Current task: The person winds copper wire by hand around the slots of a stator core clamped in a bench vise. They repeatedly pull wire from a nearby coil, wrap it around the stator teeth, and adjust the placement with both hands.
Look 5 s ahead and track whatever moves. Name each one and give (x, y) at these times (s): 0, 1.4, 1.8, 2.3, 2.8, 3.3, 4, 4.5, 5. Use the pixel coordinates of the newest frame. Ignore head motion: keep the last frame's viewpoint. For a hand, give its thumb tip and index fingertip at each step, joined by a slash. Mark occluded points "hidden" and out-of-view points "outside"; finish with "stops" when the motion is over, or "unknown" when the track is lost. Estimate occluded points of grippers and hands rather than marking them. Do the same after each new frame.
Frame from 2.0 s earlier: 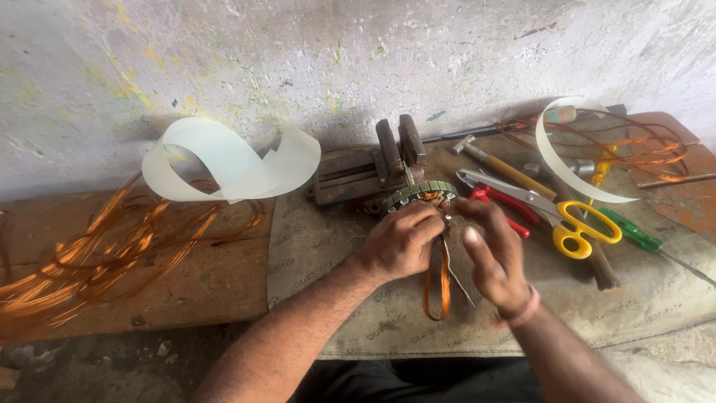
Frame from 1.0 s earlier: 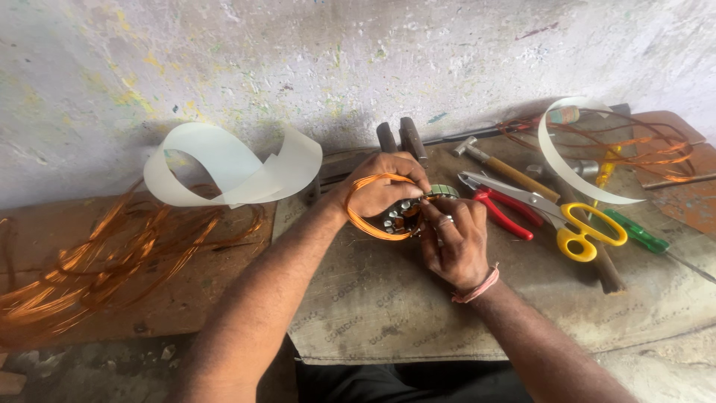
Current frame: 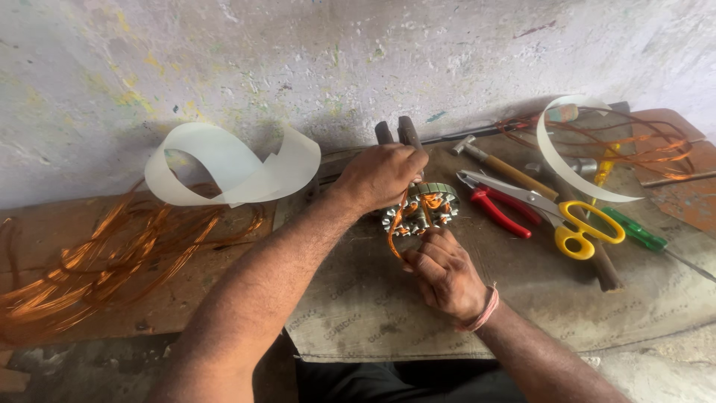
copper wire winding loop: (396, 224) (431, 238) (431, 241) (426, 243) (432, 250) (447, 252) (457, 248) (444, 262) (418, 259)
left hand: (415, 168)/(412, 166) (425, 183)/(429, 184) (428, 183)/(430, 182) (431, 181)/(434, 182) (431, 167)/(431, 168) (441, 200)/(419, 188) (443, 199)/(427, 181) (446, 239)/(448, 233) (435, 229)/(438, 230)
right hand: (415, 267)/(408, 259) (438, 210)/(435, 202) (444, 221)/(440, 206) (441, 207)/(439, 201) (452, 238)/(446, 240) (483, 255)/(464, 254) (489, 265)/(477, 251) (461, 295)/(459, 270) (440, 209)/(435, 199)

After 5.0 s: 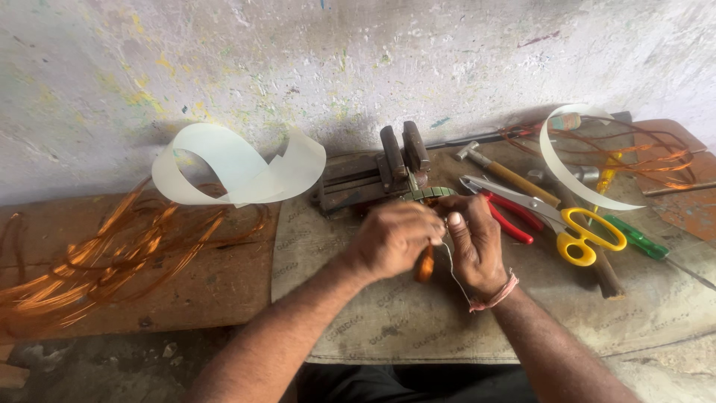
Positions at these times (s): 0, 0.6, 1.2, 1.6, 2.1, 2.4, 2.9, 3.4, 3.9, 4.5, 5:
copper wire winding loop: (425, 262) (403, 198) (404, 201) (412, 210) (464, 213) (454, 215) (458, 218) (437, 221) (431, 227) (439, 243) (437, 245)
left hand: (443, 233)/(446, 234) (432, 193)/(429, 187) (428, 177)/(415, 174) (428, 176)/(419, 169) (440, 181)/(438, 179) (431, 185)/(433, 183) (436, 185)/(440, 185) (435, 183)/(440, 187) (428, 186)/(435, 186) (446, 210)/(426, 190) (444, 206)/(425, 192)
right hand: (449, 213)/(444, 203) (434, 221)/(428, 204) (414, 238)/(414, 214) (418, 245)/(419, 240) (491, 258)/(477, 242) (486, 273)/(470, 245) (491, 260)/(467, 249) (450, 209)/(449, 203) (450, 219)/(450, 209) (444, 263)/(442, 252) (459, 277)/(444, 262)

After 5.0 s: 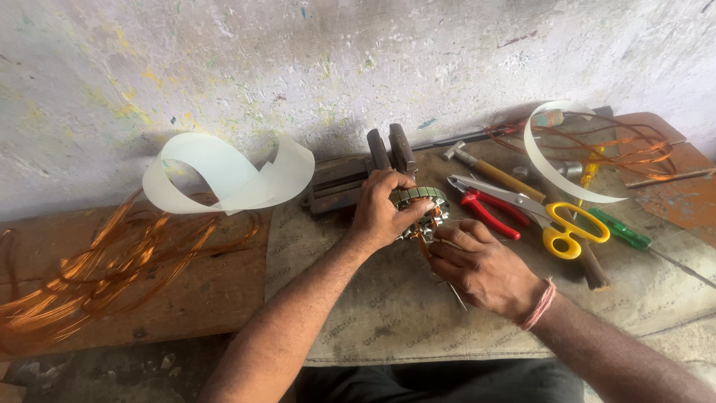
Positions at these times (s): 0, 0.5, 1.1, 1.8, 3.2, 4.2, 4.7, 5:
copper wire winding loop: (424, 243) (417, 242) (432, 239) (404, 232) (396, 198) (422, 187) (427, 191) (433, 194)
left hand: (430, 205)/(411, 191) (425, 205)/(414, 191) (435, 224)/(435, 216) (416, 216)/(421, 223) (409, 180)/(404, 182) (408, 177)/(406, 175) (413, 185)/(402, 190) (418, 180)/(408, 184)
right hand: (446, 273)/(431, 259) (431, 274)/(420, 260) (408, 301)/(420, 256) (430, 225)/(426, 207) (414, 221)/(412, 204) (425, 207)/(428, 202) (445, 205)/(442, 207) (459, 218)/(448, 211)

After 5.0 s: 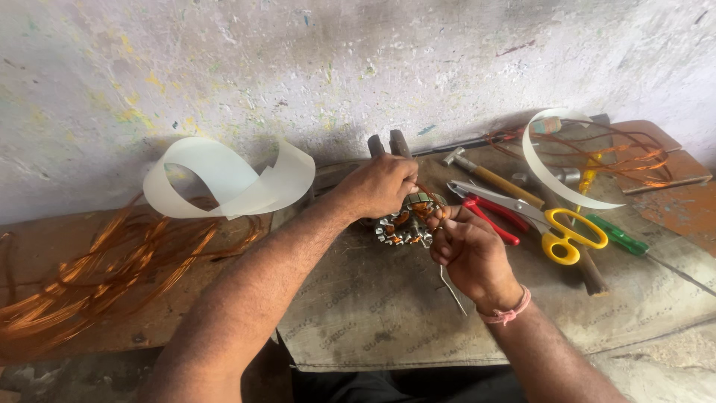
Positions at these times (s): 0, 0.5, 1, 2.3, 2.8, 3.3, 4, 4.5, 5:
copper wire winding loop: (430, 200) (429, 201) (428, 208) (417, 215) (417, 215) (415, 219) (429, 225) stops
left hand: (415, 187)/(405, 190) (413, 188)/(417, 187) (415, 187)/(422, 190) (418, 193)/(421, 194) (416, 193)/(421, 195) (412, 185)/(419, 172) (431, 210)/(409, 166) (435, 212)/(414, 197) (433, 210)/(415, 198)
right hand: (455, 224)/(444, 218) (456, 226)/(442, 217) (448, 248)/(433, 229) (430, 217)/(432, 215) (430, 217)/(435, 213) (422, 235)/(425, 223) (424, 246)/(415, 238) (413, 233)/(416, 230) (410, 250)/(413, 230)

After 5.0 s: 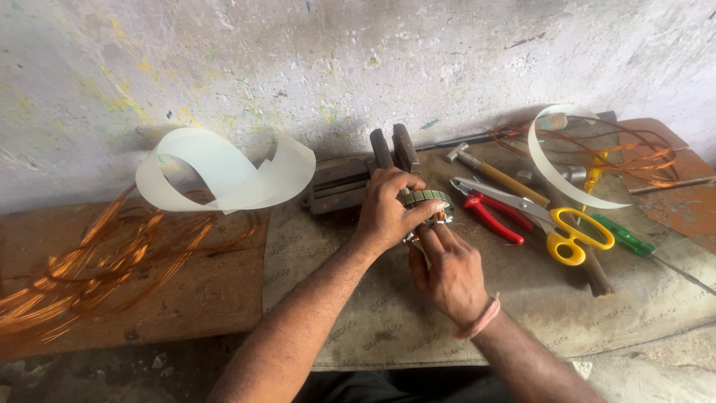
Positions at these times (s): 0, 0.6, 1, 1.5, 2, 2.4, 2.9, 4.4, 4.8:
copper wire winding loop: (436, 217) (436, 218) (430, 209) (427, 209) (428, 209) (422, 207) (405, 218) (429, 200) (426, 196)
left hand: (438, 206)/(419, 193) (437, 203)/(420, 193) (403, 211)/(397, 197) (430, 235)/(434, 215) (427, 226)/(426, 232) (426, 229)/(426, 222) (418, 234)/(421, 227) (416, 205)/(416, 197) (417, 193)/(413, 187)
right hand: (414, 248)/(418, 227) (407, 268)/(421, 222) (422, 273)/(437, 218) (440, 256)/(441, 223) (442, 259)/(443, 224) (450, 251)/(433, 223) (423, 228)/(401, 218) (423, 208)/(439, 187) (420, 207)/(434, 190)

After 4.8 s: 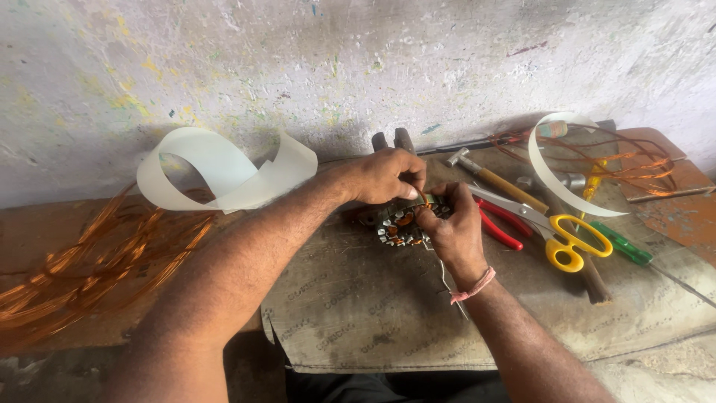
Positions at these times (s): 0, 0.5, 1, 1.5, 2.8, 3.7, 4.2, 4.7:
left hand: (417, 198)/(413, 192) (408, 194)/(408, 191) (419, 202)/(413, 193) (416, 190)/(414, 188) (405, 191)/(410, 191) (437, 204)/(429, 204) (428, 230)/(418, 207) (439, 214)/(416, 192)
right hand: (420, 213)/(434, 196) (419, 213)/(434, 197) (423, 209)/(438, 196) (424, 211)/(435, 196) (435, 213)/(445, 202) (425, 237)/(440, 204) (427, 233)/(431, 214) (432, 248)/(432, 239)

